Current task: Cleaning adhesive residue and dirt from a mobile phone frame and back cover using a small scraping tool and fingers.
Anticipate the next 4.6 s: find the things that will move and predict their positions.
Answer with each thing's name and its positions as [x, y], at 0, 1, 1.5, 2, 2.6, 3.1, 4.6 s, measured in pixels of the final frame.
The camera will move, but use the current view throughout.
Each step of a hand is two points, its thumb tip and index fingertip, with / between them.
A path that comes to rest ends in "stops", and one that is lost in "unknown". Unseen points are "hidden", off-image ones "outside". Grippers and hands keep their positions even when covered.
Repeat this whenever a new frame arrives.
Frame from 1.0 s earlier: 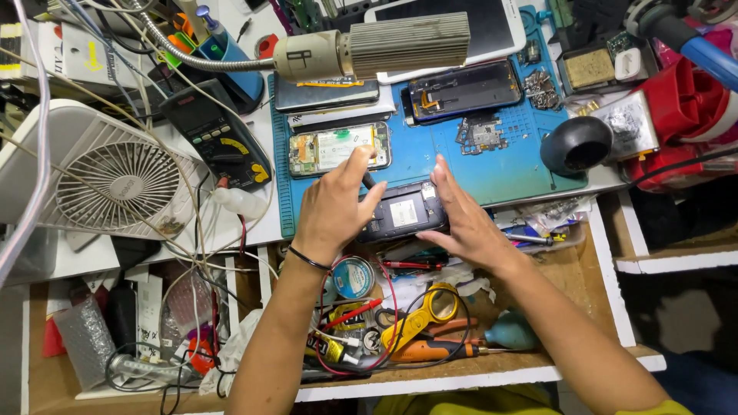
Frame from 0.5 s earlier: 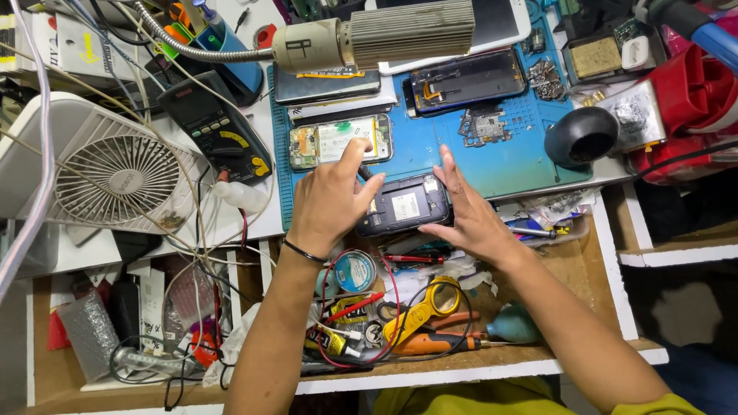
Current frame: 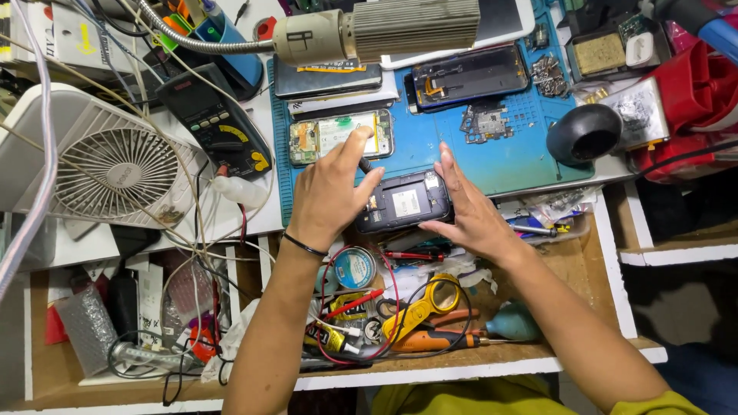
black phone frame with white label: [402, 203] [405, 205] [402, 205] [404, 203] [401, 204] [402, 206] [417, 192]
small dark scraping tool: [364, 166] [373, 177] [367, 184] [368, 183] [367, 186] [370, 190] [434, 128]
left hand: [380, 176]/[374, 137] [376, 188]/[370, 177] [368, 188]/[368, 181] [369, 186]/[372, 181] [379, 190]/[377, 181] [368, 188]/[372, 188] [431, 135]/[420, 139]
right hand: [420, 227]/[440, 155] [421, 229]/[433, 156] [487, 406]/[500, 411] [392, 305]/[391, 301] [408, 249]/[410, 238] unknown

